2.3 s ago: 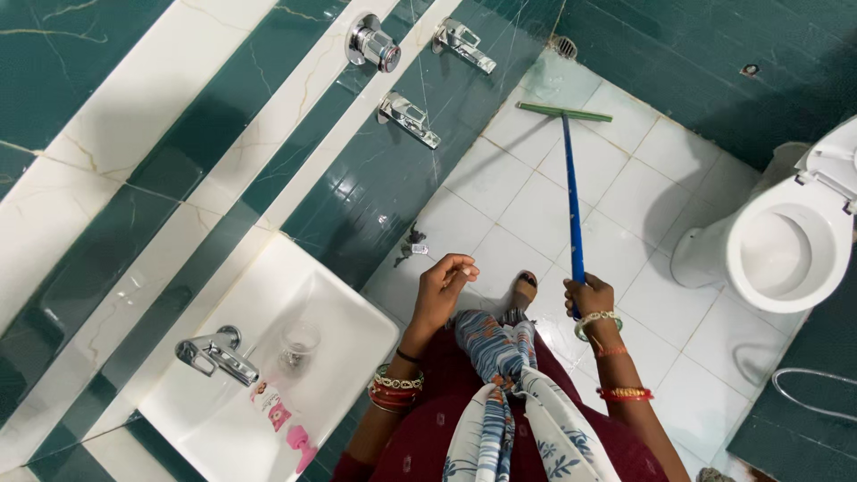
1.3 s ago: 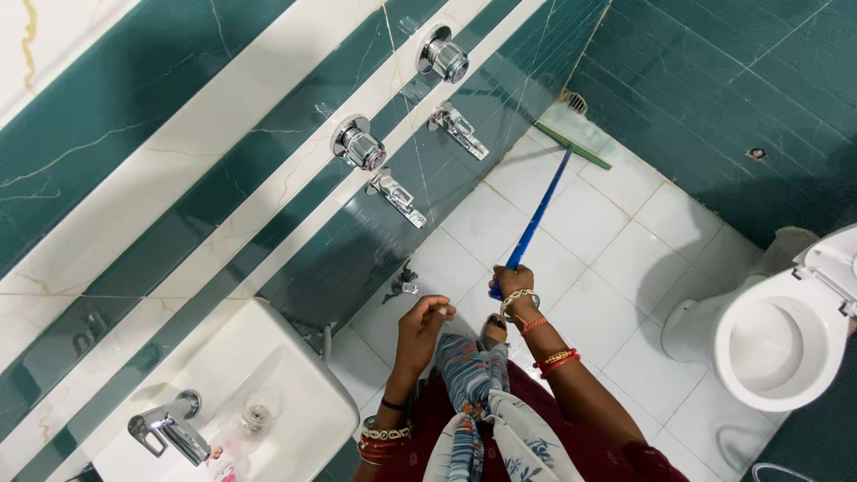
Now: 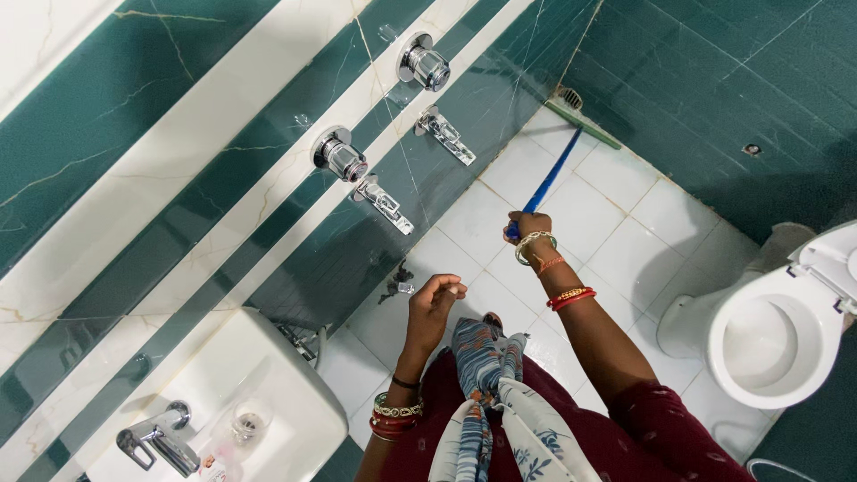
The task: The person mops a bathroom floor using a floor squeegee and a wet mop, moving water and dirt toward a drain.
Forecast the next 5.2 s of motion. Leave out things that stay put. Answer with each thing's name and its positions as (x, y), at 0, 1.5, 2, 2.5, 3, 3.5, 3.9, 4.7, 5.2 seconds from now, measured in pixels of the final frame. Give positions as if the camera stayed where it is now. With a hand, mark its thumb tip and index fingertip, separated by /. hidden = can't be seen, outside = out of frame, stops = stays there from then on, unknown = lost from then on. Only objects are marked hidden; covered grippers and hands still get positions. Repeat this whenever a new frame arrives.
floor squeegee with blue handle: (550, 177) (620, 255) (600, 266) (556, 209) (542, 171) (554, 161) (563, 169) (563, 192) (607, 319)
left hand: (454, 290)/(458, 283) (486, 289)/(490, 283) (503, 282)/(508, 277) (487, 289)/(493, 282) (469, 292)/(472, 283) (456, 298)/(460, 290) (455, 296)/(459, 288) (449, 311)/(454, 302) (474, 328)/(479, 320)
right hand: (511, 216)/(512, 221) (644, 373)/(653, 355) (600, 388)/(613, 371) (511, 264)/(512, 268) (500, 187)/(502, 199) (506, 174)/(507, 187) (514, 194)/(517, 206) (527, 230)/(531, 235) (590, 431)/(605, 417)

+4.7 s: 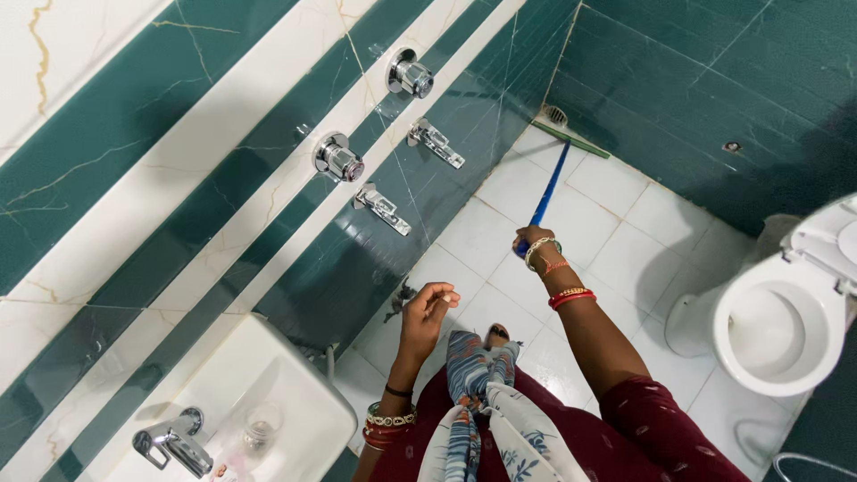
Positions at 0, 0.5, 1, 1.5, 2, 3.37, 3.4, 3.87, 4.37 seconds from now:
floor squeegee with blue handle: (549, 190) (605, 308) (609, 261) (555, 210) (584, 247) outside outside outside outside
left hand: (447, 298)/(452, 291) (472, 314)/(477, 307) (474, 302)/(478, 297) (480, 288)/(484, 283) (482, 315)/(487, 310) outside outside outside outside
right hand: (519, 229)/(523, 233) (599, 420)/(614, 407) (596, 355)/(617, 343) (521, 270)/(529, 272) (556, 326)/(575, 318) outside outside outside outside

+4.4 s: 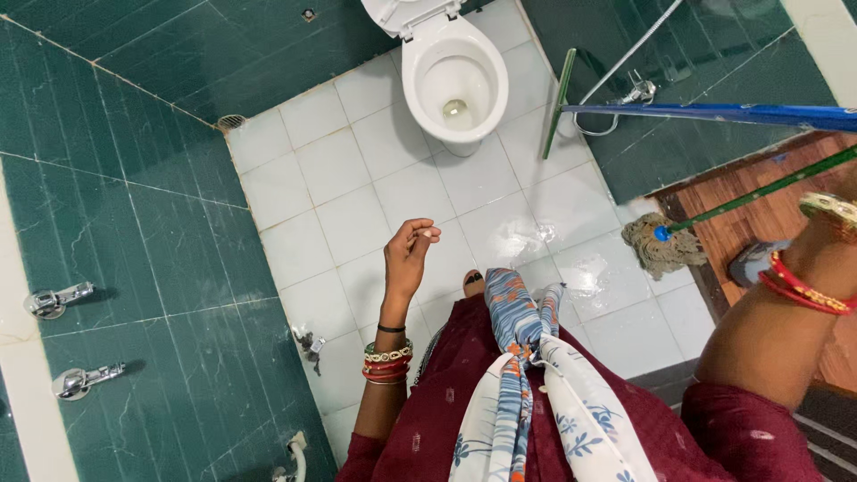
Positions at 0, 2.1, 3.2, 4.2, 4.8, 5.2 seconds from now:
floor squeegee with blue handle: (696, 112) hidden (800, 424) (705, 357) (667, 416) outside
left hand: (429, 232)/(432, 225) (639, 441)/(622, 434) outside outside outside outside

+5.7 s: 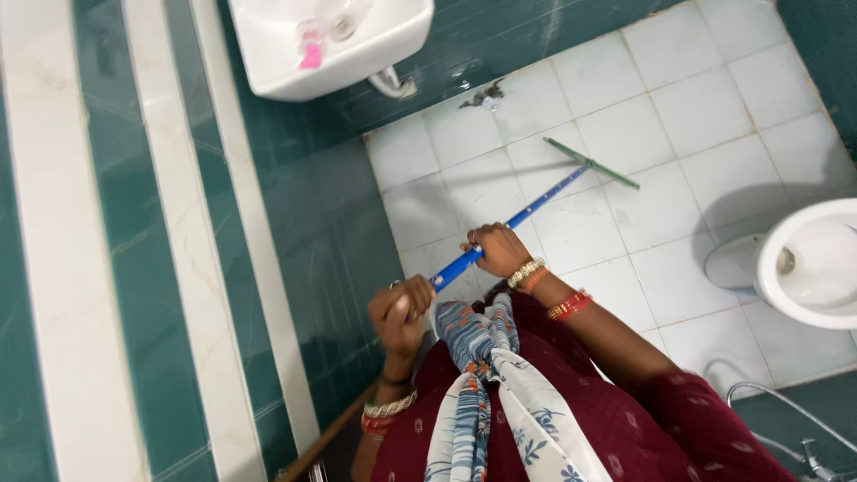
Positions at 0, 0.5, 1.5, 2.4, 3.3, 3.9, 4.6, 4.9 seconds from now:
floor squeegee with blue handle: (502, 229) (554, 158) outside outside outside outside outside outside
left hand: (402, 301)/(407, 321) (463, 136)/(449, 180) (622, 7)/(603, 21) outside outside outside outside outside
right hand: (469, 253)/(475, 252) (491, 199)/(501, 199) (594, 29)/(606, 26) outside outside outside outside outside

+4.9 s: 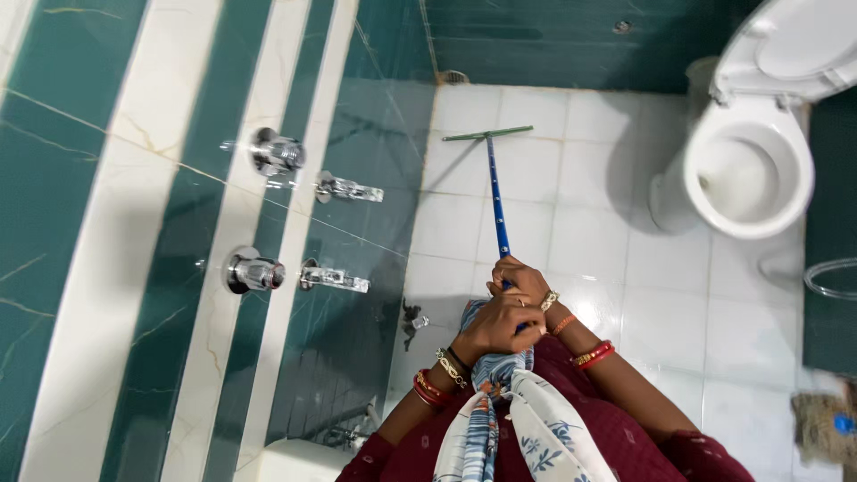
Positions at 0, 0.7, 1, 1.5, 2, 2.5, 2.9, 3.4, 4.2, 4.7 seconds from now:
floor squeegee with blue handle: (499, 221) (651, 374) (682, 445) (619, 344) (496, 141) (458, 100) (436, 100) (448, 109) (465, 139) (483, 160)
left hand: (538, 328)/(535, 328) outside outside (656, 476)/(654, 470) (529, 199)/(523, 207) (438, 170)/(440, 171) (397, 152)/(404, 158) (405, 177)/(411, 182) (437, 198)/(439, 205) (466, 204)/(470, 212)
right hand: (489, 284)/(502, 284) (610, 417)/(638, 434) outside (582, 400)/(600, 390) (564, 274)/(586, 249) (595, 258)/(609, 249) (610, 264)/(621, 257) (622, 298)/(630, 293) (646, 346)/(654, 340) (658, 373)/(666, 367)

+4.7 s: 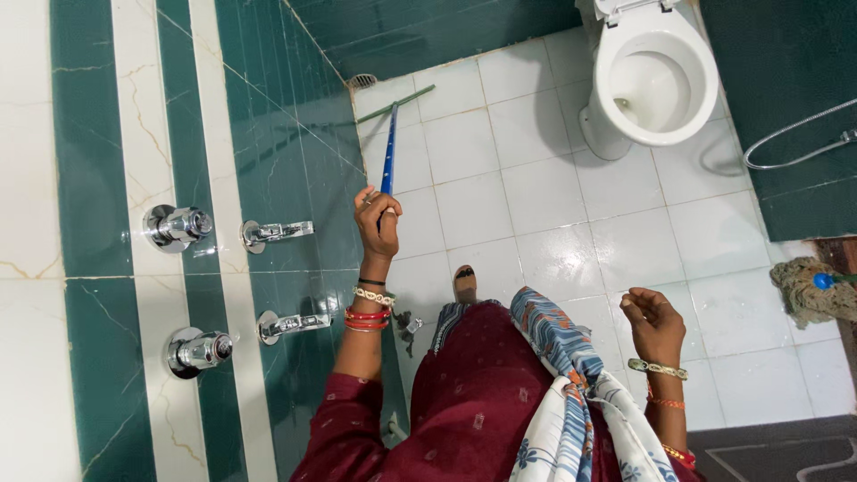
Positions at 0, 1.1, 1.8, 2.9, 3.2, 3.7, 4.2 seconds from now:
floor squeegee with blue handle: (388, 161) (608, 276) outside outside outside outside outside
left hand: (388, 208)/(396, 214) (645, 359)/(624, 353) outside outside outside outside outside
right hand: (625, 300)/(632, 291) (637, 339)/(645, 328) (681, 405)/(730, 379) outside outside outside outside

